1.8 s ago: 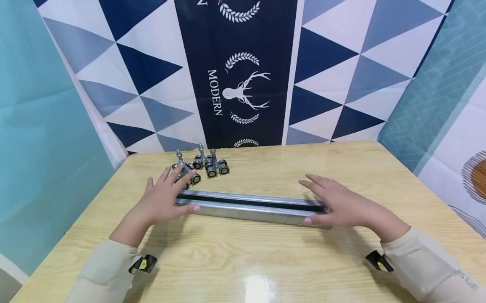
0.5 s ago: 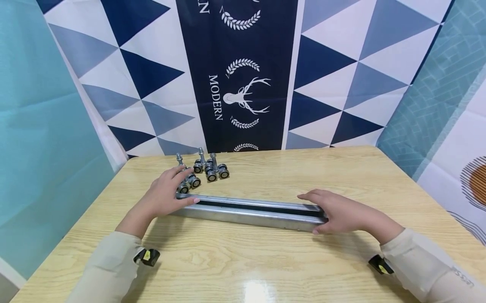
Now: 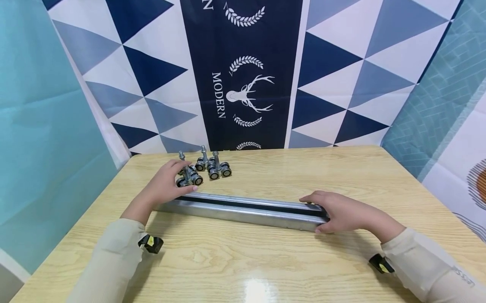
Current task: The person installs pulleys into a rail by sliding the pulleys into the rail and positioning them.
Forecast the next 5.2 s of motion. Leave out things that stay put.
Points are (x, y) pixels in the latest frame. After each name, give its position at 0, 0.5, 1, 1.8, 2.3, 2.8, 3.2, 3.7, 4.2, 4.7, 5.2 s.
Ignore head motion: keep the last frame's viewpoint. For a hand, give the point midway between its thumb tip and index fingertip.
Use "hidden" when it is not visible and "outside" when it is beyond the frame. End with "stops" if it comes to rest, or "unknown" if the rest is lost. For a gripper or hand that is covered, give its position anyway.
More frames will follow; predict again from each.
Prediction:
metal four-wheel pulley with bolt: (191, 178) (191, 178) (190, 178) (190, 178) (189, 178) (187, 180) (179, 180) (164, 177) (145, 179) (134, 187) (136, 193)
left hand: (201, 175) (198, 170) (195, 169) (195, 168) (196, 168) (193, 170) (185, 170) (170, 168) (148, 170) (139, 177) (142, 183)

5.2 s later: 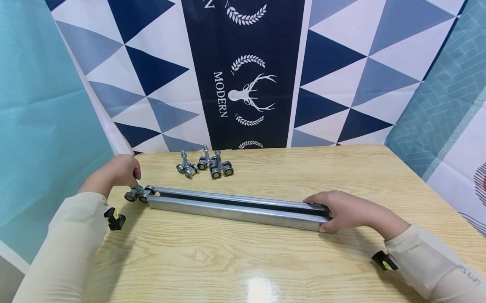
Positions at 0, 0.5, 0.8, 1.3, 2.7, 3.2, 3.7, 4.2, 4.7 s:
metal four-wheel pulley with bolt: (139, 192) (143, 194) (147, 194) (152, 194) (171, 193) (177, 194) (182, 195) (188, 195) (191, 196)
left hand: (145, 182) (151, 185) (155, 185) (160, 186) (176, 188) (182, 189) (186, 189) (193, 190) (195, 189)

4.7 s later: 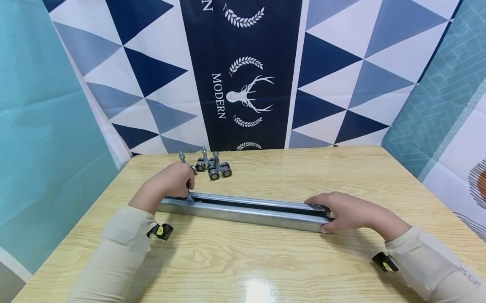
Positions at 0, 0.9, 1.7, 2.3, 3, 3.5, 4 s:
metal four-wheel pulley with bolt: (190, 197) (203, 198) (212, 200) (220, 201) (227, 202) (232, 201) (237, 202)
left hand: (193, 190) (209, 193) (219, 195) (228, 196) (234, 196) (239, 197) (245, 196)

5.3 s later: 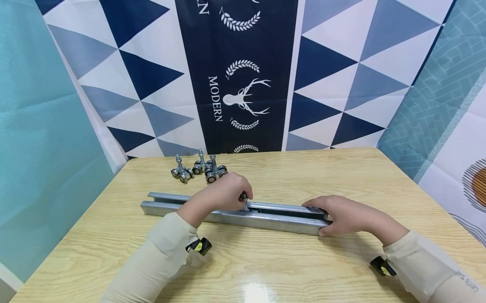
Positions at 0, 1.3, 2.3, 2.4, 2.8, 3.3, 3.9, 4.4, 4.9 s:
metal four-wheel pulley with bolt: (247, 206) (262, 208) (280, 210) (281, 210) (286, 210) (292, 211) (299, 212) (304, 212) (308, 213)
left hand: (254, 200) (272, 202) (289, 205) (290, 205) (295, 206) (303, 207) (308, 207) (312, 207) (315, 208)

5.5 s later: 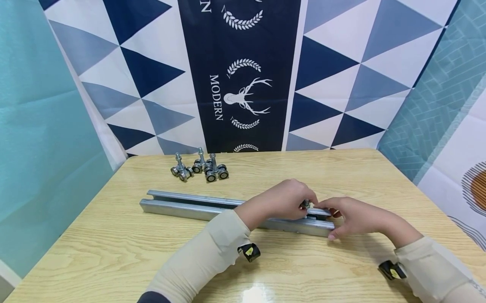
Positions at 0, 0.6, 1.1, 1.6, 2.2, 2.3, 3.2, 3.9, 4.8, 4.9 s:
metal four-wheel pulley with bolt: (216, 171) (216, 171) (216, 171) (216, 171) (216, 171) (216, 172) (209, 173) (193, 173) (142, 181) (138, 181)
left hand: (318, 208) (307, 201) (284, 193) (248, 174) (230, 156) (230, 156) (219, 160) (201, 159) (147, 167) (143, 167)

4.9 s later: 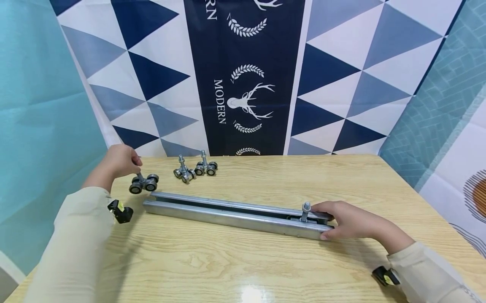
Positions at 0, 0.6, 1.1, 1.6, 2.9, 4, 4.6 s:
metal four-wheel pulley with bolt: (143, 182) (135, 191) (136, 197) (141, 198) (153, 196) (165, 196) (172, 197)
left hand: (147, 168) (139, 179) (142, 185) (147, 186) (160, 188) (170, 190) (178, 189)

